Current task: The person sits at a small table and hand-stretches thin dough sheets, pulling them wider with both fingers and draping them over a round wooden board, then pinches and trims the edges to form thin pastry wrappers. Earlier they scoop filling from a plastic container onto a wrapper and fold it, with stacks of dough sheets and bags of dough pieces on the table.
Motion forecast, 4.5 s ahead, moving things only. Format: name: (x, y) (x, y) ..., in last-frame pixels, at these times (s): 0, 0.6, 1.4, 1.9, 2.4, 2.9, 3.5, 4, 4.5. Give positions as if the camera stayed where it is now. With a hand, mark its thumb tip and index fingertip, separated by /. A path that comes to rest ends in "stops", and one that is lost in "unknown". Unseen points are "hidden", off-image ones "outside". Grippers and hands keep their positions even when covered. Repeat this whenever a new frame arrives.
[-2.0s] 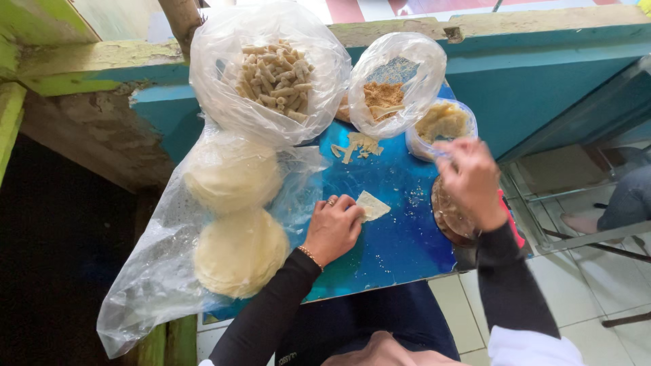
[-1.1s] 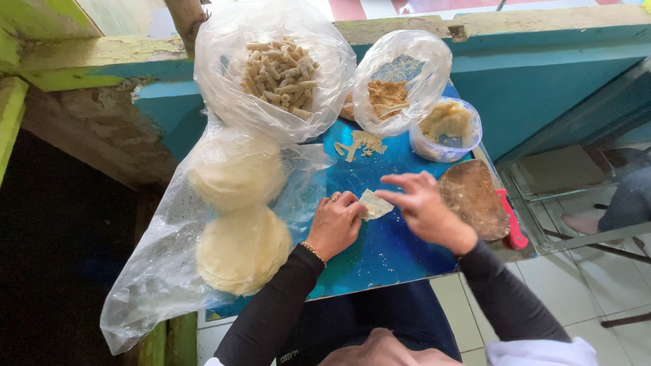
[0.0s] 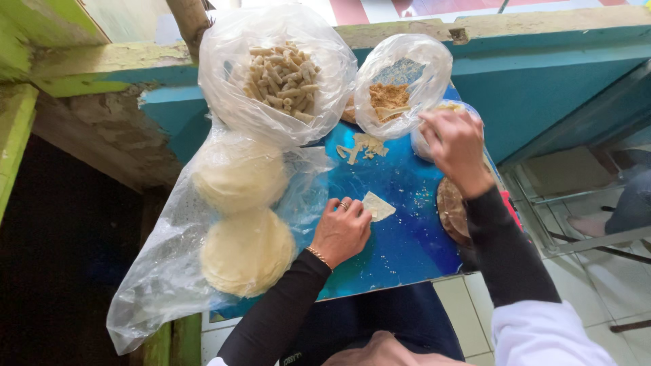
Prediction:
small plastic spoon: (395, 111) (393, 106) (405, 116) (383, 198) (382, 200) (393, 175) (396, 113) stops
left hand: (367, 223)/(363, 221) (365, 213)/(363, 212) (356, 205)/(358, 199) (359, 220)/(371, 208) (360, 225)/(365, 214) (354, 219)/(356, 210) (353, 221)/(349, 220) (353, 217)/(348, 215) (359, 217)/(356, 206)
right hand: (422, 127)/(419, 116) (405, 98)/(404, 102) (416, 116)/(412, 115) (392, 193)/(389, 190) (391, 195)/(389, 191) (406, 170)/(402, 168) (391, 132)/(394, 129) (384, 208)/(389, 206) (382, 213)/(383, 204)

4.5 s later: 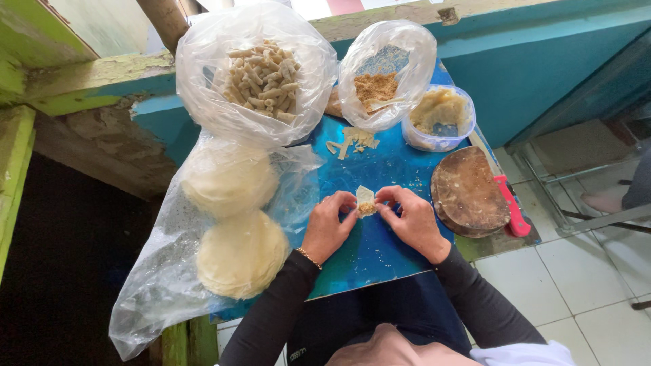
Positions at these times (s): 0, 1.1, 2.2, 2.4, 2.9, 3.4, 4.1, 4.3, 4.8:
small triangular pastry wrapper: (365, 203) (364, 201) (364, 197) (371, 196) stops
left hand: (357, 212)/(353, 201) (360, 198)/(354, 194) (362, 197)/(358, 197) (361, 197)/(360, 197) (364, 198)/(362, 198) (364, 197)/(361, 198) (368, 201)/(365, 199) (370, 201)/(367, 200) (368, 195)/(369, 195)
right hand: (379, 206)/(380, 197) (367, 200)/(369, 192) (368, 196)/(369, 192) (384, 195)/(368, 186) (435, 144)/(438, 136) (405, 179)/(380, 175) (377, 203)/(375, 197) (378, 201)/(382, 197) (379, 200)/(378, 185)

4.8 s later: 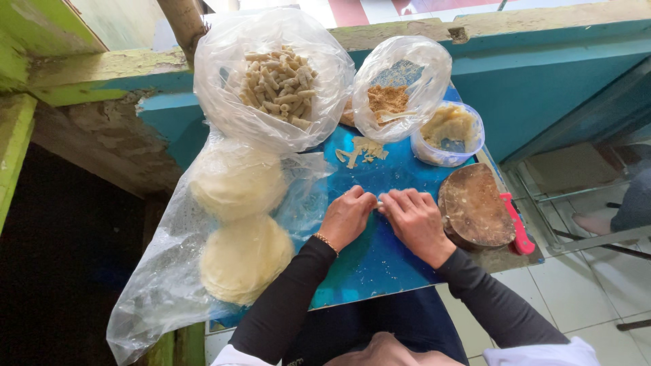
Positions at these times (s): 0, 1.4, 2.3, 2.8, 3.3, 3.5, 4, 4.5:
white plastic bag of pastry rolls: (275, 82) (278, 72) (279, 76) (260, 75) (269, 73) (270, 78) (278, 74) (312, 71)
left hand: (371, 205)/(372, 204) (221, 63)/(199, 35) (295, 91)/(296, 76) (306, 81)/(307, 73) (317, 86)/(323, 76) (296, 99)/(305, 84) (193, 45)/(192, 47) outside
right hand: (383, 210)/(382, 195) (363, 13)/outside (351, 39)/(339, 26) (297, 5)/outside outside (332, 12)/(318, 7) (343, 15)/(335, 2) (287, 81)/(272, 80)

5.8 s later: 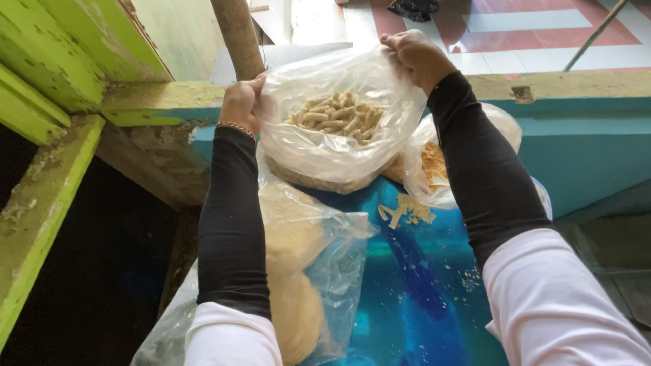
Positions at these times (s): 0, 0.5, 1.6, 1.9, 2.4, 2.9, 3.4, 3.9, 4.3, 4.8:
clear plastic wrapper bag: (285, 264) (285, 264) (285, 264) (285, 264) (285, 264) (253, 242) (253, 258) (255, 233) (255, 248) (274, 252)
left hand: (259, 70)/(269, 75) (268, 71)/(251, 75) (320, 220)/(316, 193) (296, 303)/(287, 285) (273, 318)/(264, 307) (350, 232)/(339, 197) (237, 291)/(233, 282) (158, 320)/(161, 311) (212, 312)/(201, 298) (302, 305)/(307, 292)
right hand: (382, 32)/(378, 45) (373, 42)/(389, 20) (415, 206)/(419, 187) (388, 294)/(383, 283) (363, 336)/(359, 324) (418, 265)/(420, 247) (426, 263)/(425, 252) (430, 259)/(428, 250) (371, 301)/(376, 280) (365, 234)/(363, 239)

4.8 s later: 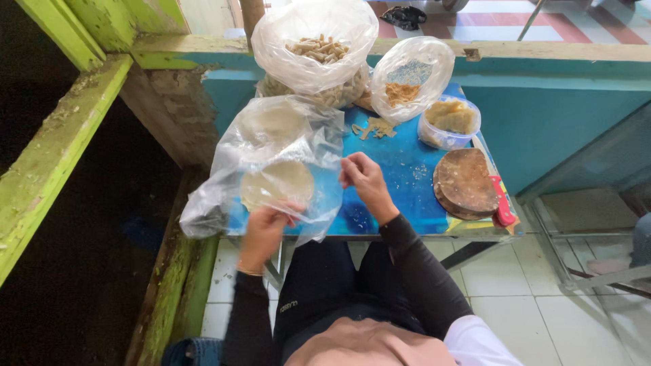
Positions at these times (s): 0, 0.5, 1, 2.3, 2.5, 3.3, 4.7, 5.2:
clear plastic wrapper bag: (271, 166) (264, 176) (264, 172) (253, 179) stops
stack of round dough sheets: (278, 186) (275, 190) (259, 223) (364, 174) (361, 173) (359, 176) (379, 179) (380, 180)
left hand: (291, 209)/(296, 199) (252, 169)/(249, 166) (252, 222)/(236, 215) (362, 183)/(364, 173) (368, 197)/(370, 182) (341, 156)/(337, 152) (357, 171)/(359, 170) (359, 192)/(362, 180)
right hand: (346, 163)/(344, 170) (368, 225)/(369, 219) (329, 217)/(329, 199) (386, 162)/(386, 157) (397, 168)/(396, 161) (369, 156)/(370, 152) (365, 198)/(367, 191) (370, 184)/(373, 183)

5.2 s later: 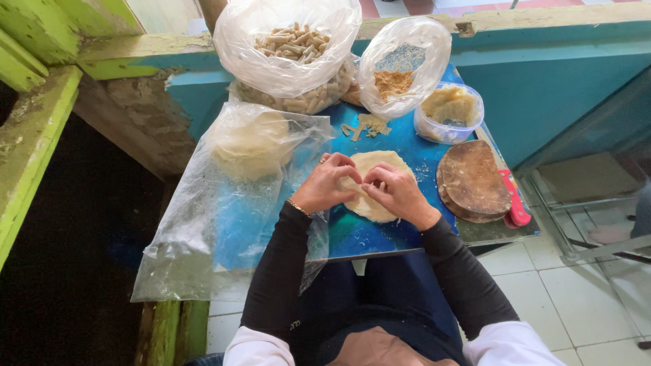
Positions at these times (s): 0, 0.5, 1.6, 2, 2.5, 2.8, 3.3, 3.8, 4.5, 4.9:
single thin dough sheet: hidden (364, 171) (395, 139) (398, 148) (381, 160) (380, 165) (384, 158) (383, 149) (380, 156) (377, 154)
left hand: (354, 195)/(356, 182) (365, 178)/(364, 167) (368, 138)/(368, 131) (381, 159)/(377, 125) (367, 145)/(373, 146) (376, 148)/(377, 151) (382, 143)/(367, 144) (377, 146)/(376, 146) (372, 138)/(373, 136) (375, 140)/(374, 136)
right hand: (364, 186)/(368, 184) (371, 178)/(376, 173) (403, 123)/(404, 124) (402, 129)/(402, 133) (394, 143)/(389, 146) (392, 145)/(389, 147) (396, 136)/(392, 136) (397, 136)/(393, 135) (391, 138)/(395, 132) (385, 144)/(384, 129)

